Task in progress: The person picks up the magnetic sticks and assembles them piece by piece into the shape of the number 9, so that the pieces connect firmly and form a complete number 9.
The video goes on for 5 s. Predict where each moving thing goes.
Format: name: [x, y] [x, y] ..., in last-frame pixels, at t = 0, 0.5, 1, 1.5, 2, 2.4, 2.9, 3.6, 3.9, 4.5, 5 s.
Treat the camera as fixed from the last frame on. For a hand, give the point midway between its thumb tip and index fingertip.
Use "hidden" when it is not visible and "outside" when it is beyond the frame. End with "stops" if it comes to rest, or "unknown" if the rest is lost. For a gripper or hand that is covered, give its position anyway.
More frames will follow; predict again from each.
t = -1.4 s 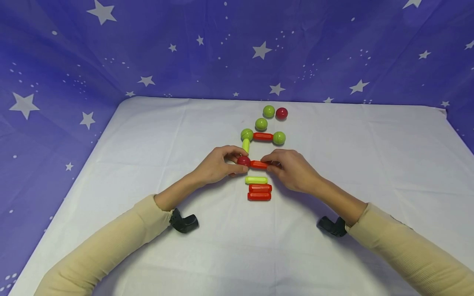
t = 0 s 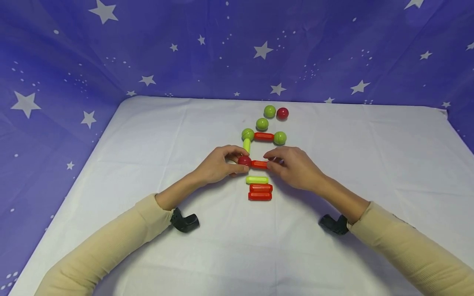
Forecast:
red magnetic ball: [283, 113] [283, 113] [283, 113] [283, 113] [284, 115] [285, 115] [287, 114] [292, 128] [291, 141] [291, 159] [290, 166]
right hand: [266, 163] [282, 134] [287, 112] [281, 111] [283, 113] [284, 113] [285, 112] [290, 127] [288, 140] [288, 160] [288, 169]

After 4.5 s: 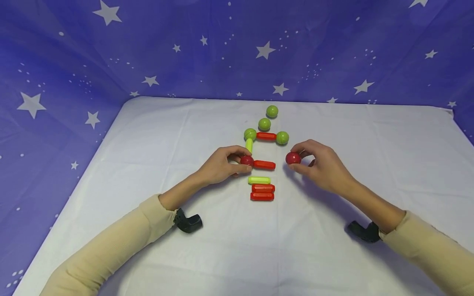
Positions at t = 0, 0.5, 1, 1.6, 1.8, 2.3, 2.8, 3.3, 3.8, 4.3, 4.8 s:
red magnetic ball: [293, 160] [293, 166] [287, 167] [286, 167] [285, 168] stops
right hand: [290, 161] [291, 169] [285, 171] [285, 171] [284, 172] [283, 171] [282, 171] [282, 171] stops

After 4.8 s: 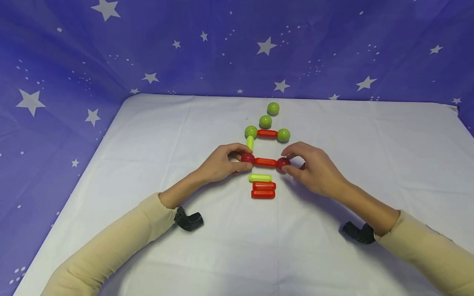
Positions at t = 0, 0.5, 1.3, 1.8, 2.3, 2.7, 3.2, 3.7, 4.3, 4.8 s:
yellow-green magnetic stick: [260, 178] [260, 178] [260, 178] [262, 178] [271, 180] [271, 181] [281, 181] [285, 180] [291, 157] [291, 158]
right hand: [281, 165] [267, 174] [262, 178] [265, 178] [274, 183] [272, 183] [283, 184] [284, 183] [290, 160] [289, 160]

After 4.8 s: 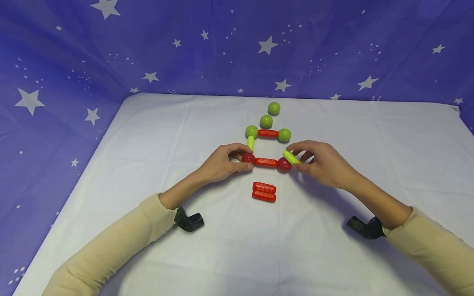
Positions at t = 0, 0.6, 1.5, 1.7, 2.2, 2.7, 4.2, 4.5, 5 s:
yellow-green magnetic stick: [292, 158] [291, 147] [286, 146] stops
right hand: [290, 160] [288, 147] [283, 146] [283, 146] [283, 147] [282, 148] [283, 148] [283, 159] [283, 165]

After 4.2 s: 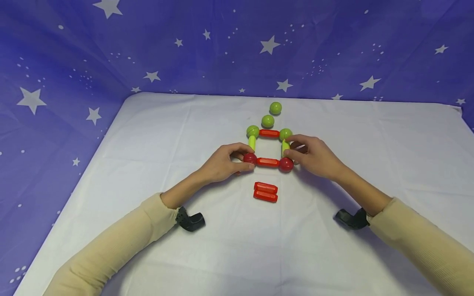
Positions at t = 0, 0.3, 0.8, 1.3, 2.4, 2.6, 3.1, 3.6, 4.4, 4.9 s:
red magnetic stick: [266, 187] [266, 187] [266, 187] [266, 187] [266, 187] [266, 188] [265, 187] [240, 184] [242, 183] [246, 179]
left hand: [253, 161] [252, 162] [253, 161] [253, 161] [258, 178] [263, 182] [261, 185] [237, 183] [245, 184] [247, 176]
right hand: [284, 148] [285, 159] [285, 165] stops

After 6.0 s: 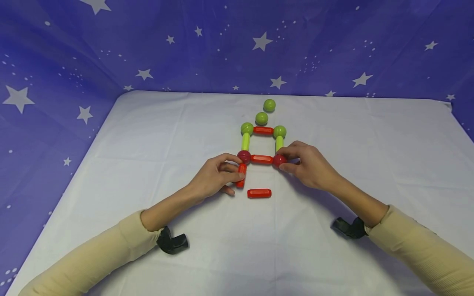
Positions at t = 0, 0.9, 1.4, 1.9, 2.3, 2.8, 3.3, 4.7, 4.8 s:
red magnetic stick: [241, 175] [274, 178] [274, 179] [276, 177] stops
left hand: [242, 171] [273, 172] [271, 175] [273, 176] [275, 175] [273, 177] [275, 187] [243, 154] [245, 156]

